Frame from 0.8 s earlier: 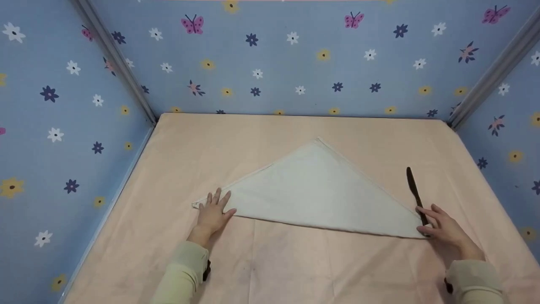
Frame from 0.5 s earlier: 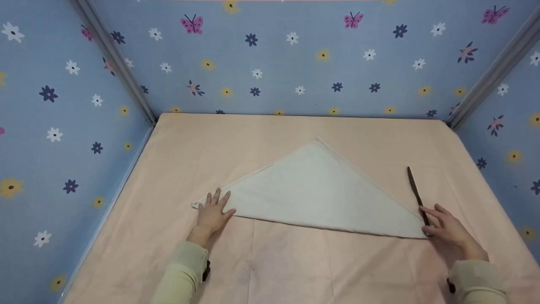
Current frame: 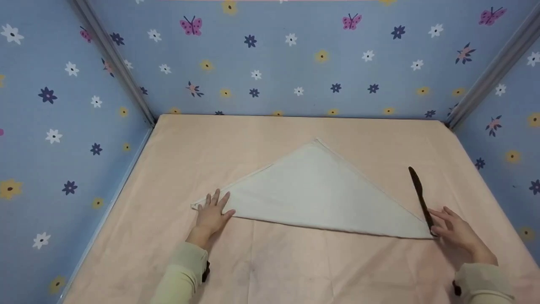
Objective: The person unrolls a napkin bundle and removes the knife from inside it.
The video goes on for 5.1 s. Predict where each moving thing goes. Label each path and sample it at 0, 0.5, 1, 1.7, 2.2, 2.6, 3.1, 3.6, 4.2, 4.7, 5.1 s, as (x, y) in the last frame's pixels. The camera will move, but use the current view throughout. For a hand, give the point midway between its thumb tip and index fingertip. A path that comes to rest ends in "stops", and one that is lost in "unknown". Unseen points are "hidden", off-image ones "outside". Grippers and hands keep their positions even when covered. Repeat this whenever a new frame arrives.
right hand: (423, 214) (426, 214) (433, 214) (436, 214) (437, 208) (436, 206) (431, 201) (428, 202) (423, 207) (420, 210) (418, 212)

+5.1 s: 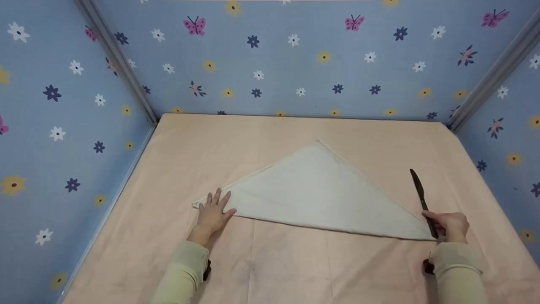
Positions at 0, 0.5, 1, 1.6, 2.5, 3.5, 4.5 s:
dark table knife: (424, 203) (423, 203) (423, 202) (423, 200) (408, 179) (396, 173) (395, 174)
right hand: (419, 213) (419, 214) (419, 213) (417, 205) (404, 185) (391, 176) (390, 180)

